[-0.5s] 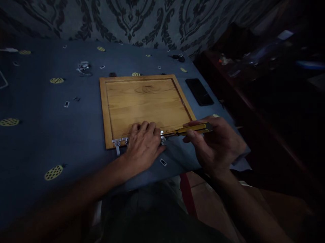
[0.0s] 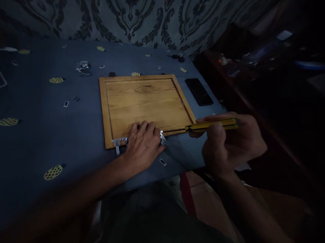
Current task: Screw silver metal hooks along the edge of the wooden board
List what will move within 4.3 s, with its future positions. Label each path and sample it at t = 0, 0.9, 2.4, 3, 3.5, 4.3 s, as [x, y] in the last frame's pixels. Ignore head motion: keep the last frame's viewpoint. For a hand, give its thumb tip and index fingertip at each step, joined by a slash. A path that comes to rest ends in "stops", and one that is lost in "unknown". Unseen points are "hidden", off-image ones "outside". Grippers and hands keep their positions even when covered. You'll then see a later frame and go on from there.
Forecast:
yellow-handled screwdriver: [199, 127] [189, 130] [195, 127] [194, 131] [197, 140] [206, 170]
left hand: [162, 144]/[156, 135] [162, 145]/[157, 135] [162, 146]/[156, 136] [161, 148]/[157, 136] [161, 149]/[159, 130] [143, 167]/[151, 162]
right hand: [210, 122]/[207, 119] [192, 127]/[193, 122] [202, 126]/[201, 120] [200, 132]/[199, 124] [199, 142]/[198, 135] [207, 176]/[210, 174]

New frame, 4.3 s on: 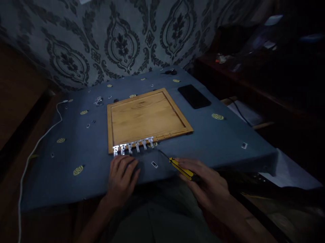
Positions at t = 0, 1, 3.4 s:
yellow-handled screwdriver: [176, 165] [168, 135] [149, 122]
left hand: [134, 167]/[139, 162] [156, 151]/[148, 141] [110, 131]/[111, 129]
right hand: [181, 171]/[175, 166] [173, 139]/[170, 130] [150, 117]/[154, 120]

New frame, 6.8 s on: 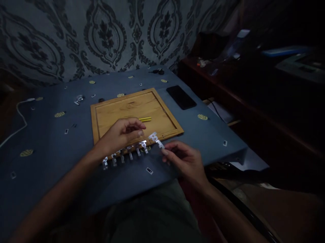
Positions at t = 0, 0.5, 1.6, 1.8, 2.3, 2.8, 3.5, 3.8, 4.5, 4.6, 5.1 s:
left hand: [146, 133]/[144, 130] [149, 155]/[146, 143] [152, 153]/[148, 145] [151, 152]/[148, 145] [152, 152]/[149, 143] [153, 151]/[150, 143] [152, 151]/[150, 142] [153, 151]/[151, 142] [152, 155]/[149, 143] [152, 154]/[150, 143] [152, 152]/[150, 142]
right hand: [159, 149]/[160, 151] [154, 151]/[156, 154] [153, 149]/[152, 155] [154, 148]/[154, 157] [153, 148]/[154, 158] [158, 152]/[153, 147] [160, 152]/[150, 140] [160, 153]/[149, 144] stops

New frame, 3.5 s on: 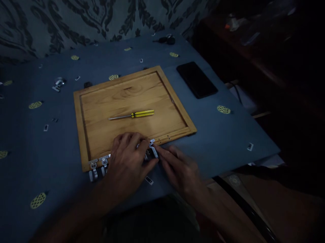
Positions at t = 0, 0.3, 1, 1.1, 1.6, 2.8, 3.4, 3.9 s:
right hand: [162, 158]/[150, 143] [162, 158]/[149, 147] [162, 158]/[148, 146] [162, 157]/[149, 146] [165, 159]/[148, 147] [163, 164]/[153, 151] [162, 164]/[152, 151] [168, 166]/[155, 156]

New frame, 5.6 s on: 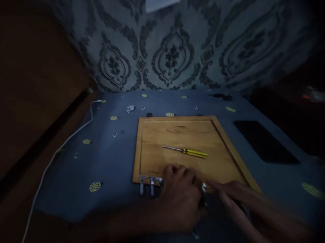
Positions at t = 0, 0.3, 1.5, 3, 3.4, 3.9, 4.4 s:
silver metal hook: [204, 189] [204, 190] [205, 194] [202, 197] [203, 196] [202, 195] [202, 193]
left hand: [210, 206]/[202, 187] [210, 200]/[212, 177] [203, 202]/[196, 189] [204, 205]/[196, 187] [204, 205]/[197, 187] [203, 204]/[196, 186] [202, 202]/[195, 188]
right hand: [216, 196]/[205, 185] [153, 148]/[145, 147] unknown

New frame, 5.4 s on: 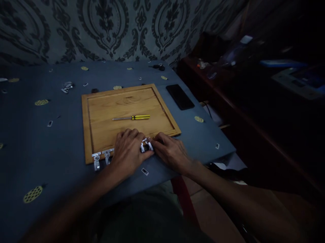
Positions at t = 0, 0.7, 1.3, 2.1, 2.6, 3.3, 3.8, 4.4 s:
right hand: [152, 145]/[146, 141] [147, 140]/[148, 140] [148, 140]/[148, 141] [149, 140]/[149, 142] [149, 138]/[145, 138] [146, 140]/[147, 139] stops

